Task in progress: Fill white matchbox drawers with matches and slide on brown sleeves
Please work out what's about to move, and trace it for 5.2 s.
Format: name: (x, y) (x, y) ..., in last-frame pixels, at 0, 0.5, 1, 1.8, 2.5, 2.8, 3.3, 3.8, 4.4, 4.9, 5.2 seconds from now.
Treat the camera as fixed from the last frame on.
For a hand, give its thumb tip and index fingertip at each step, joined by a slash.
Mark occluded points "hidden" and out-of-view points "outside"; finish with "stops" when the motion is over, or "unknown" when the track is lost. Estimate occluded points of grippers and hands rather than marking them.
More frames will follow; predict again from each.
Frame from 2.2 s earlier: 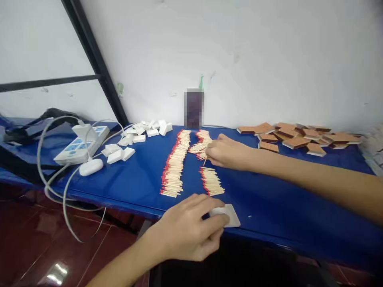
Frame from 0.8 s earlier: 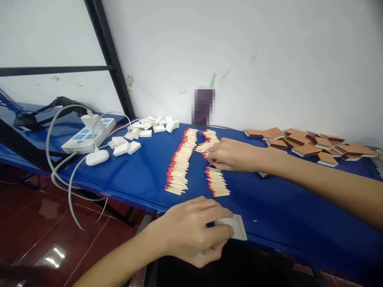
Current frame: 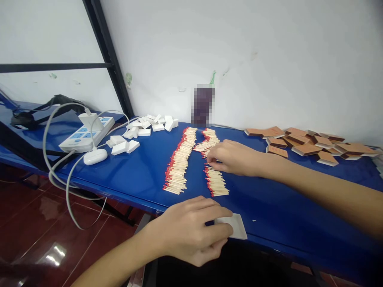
right hand: (213, 161)/(218, 168) (217, 170)/(217, 174) (221, 187)/(224, 186) (221, 187)/(221, 185) (218, 185)/(220, 185) (218, 183)/(221, 185) (219, 181)/(221, 182) (218, 183)/(219, 182) (218, 181)/(221, 181) (219, 179)/(219, 180) (219, 174)/(220, 177)

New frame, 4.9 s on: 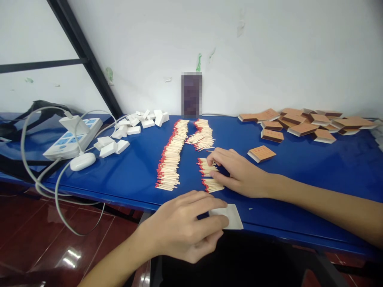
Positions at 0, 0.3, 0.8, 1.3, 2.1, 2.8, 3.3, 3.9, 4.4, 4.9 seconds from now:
right hand: (212, 171)/(213, 172) (211, 166)/(213, 168) (210, 167)/(211, 167) (211, 165)/(211, 164) (211, 163)/(211, 163) (211, 163)/(210, 162) (214, 152)/(215, 153) (203, 149)/(205, 151) (206, 150)/(211, 155) (209, 151)/(210, 152)

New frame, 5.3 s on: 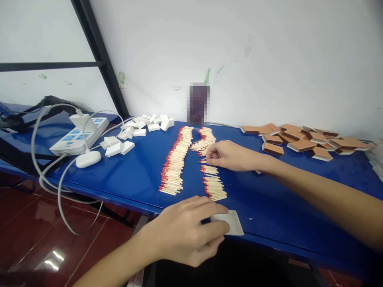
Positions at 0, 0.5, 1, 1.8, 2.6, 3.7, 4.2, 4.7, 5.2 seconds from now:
white matchbox drawer: (229, 222) (230, 223) (230, 223) (229, 223) (228, 224) (227, 217) (222, 203) stops
bunch of red-tipped matches: (213, 183) (213, 183) (213, 183) (213, 183) (213, 183) (216, 180) (225, 181) (229, 181) (229, 179)
left hand: (222, 234)/(228, 231) (222, 234)/(227, 232) (222, 235)/(227, 232) (222, 234)/(228, 232) (219, 235)/(221, 237) (219, 230)/(225, 228) (215, 216)/(226, 208) (213, 208)/(223, 195) (214, 208)/(223, 195)
right hand: (211, 163)/(213, 166) (210, 156)/(206, 157) (208, 156)/(206, 158) (208, 160)/(211, 165) (215, 203)/(198, 166) (213, 186)/(208, 180) (224, 187)/(220, 183) (228, 186)/(222, 180) (228, 183)/(220, 175)

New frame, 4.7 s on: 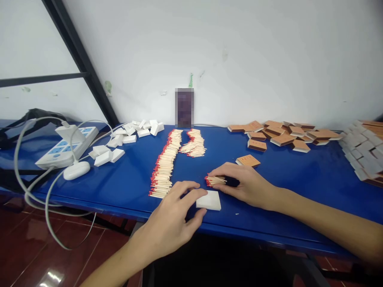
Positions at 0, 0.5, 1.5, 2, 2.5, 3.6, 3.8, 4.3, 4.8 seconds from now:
left hand: (201, 208)/(209, 194) (202, 208)/(209, 194) (217, 184)/(221, 176) (215, 180)/(218, 177) (212, 177)/(218, 176) (207, 179)/(224, 168) (207, 179)/(224, 171) (207, 183)/(228, 170) (214, 186)/(226, 168)
right hand: (215, 185)/(209, 180) (214, 182)/(208, 176) (213, 182)/(214, 180) (220, 181)/(213, 183) (221, 178)/(212, 177) (225, 180)/(212, 177) (223, 182)/(213, 180) (219, 186)/(211, 179) (222, 191)/(210, 178)

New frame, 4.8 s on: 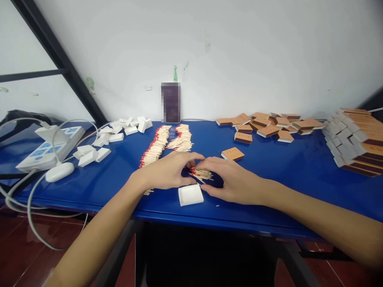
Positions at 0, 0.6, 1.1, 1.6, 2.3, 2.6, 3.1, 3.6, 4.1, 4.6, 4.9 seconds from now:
left hand: (197, 181)/(209, 163) (199, 174)/(207, 167) (198, 176)/(207, 166) (200, 176)/(204, 170) (199, 176)/(206, 170) (198, 177)/(206, 169) (200, 177)/(208, 165) (196, 175)/(205, 157) (197, 175)/(198, 172) (195, 174)/(196, 173) (194, 175)/(195, 175)
right hand: (205, 186)/(193, 173) (207, 176)/(197, 172) (219, 180)/(196, 172) (212, 177)/(195, 172) (204, 177)/(197, 174) (206, 177)/(204, 178) (205, 176)/(204, 176) (206, 175)/(204, 178) (205, 174)/(203, 175) (205, 172)/(198, 170) (205, 172)/(197, 171)

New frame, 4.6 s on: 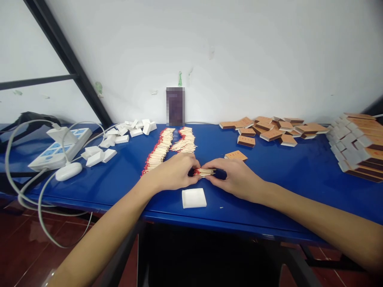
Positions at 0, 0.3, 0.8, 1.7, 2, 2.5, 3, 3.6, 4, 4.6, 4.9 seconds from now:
bunch of red-tipped matches: (205, 172) (204, 172) (199, 172) (195, 198) (195, 198) (193, 199) (194, 201) (196, 198) (197, 196) (199, 198) (199, 200)
left hand: (199, 176)/(200, 175) (198, 177)/(199, 176) (191, 178)/(189, 180) (188, 207)/(189, 202) (190, 204)/(191, 199) (185, 204)/(190, 202) (186, 199)/(191, 201) (188, 203)/(189, 200) (191, 200)/(192, 202) (186, 203)/(191, 207) (188, 204)/(190, 208)
right hand: (208, 174)/(202, 172) (208, 174)/(201, 173) (205, 174)/(197, 173) (200, 200)/(191, 200) (202, 201)/(191, 202) (206, 202)/(191, 203) (211, 202)/(188, 203) (211, 205)/(200, 201) (207, 196)/(204, 201) (206, 194)/(203, 200) (207, 202)/(200, 202)

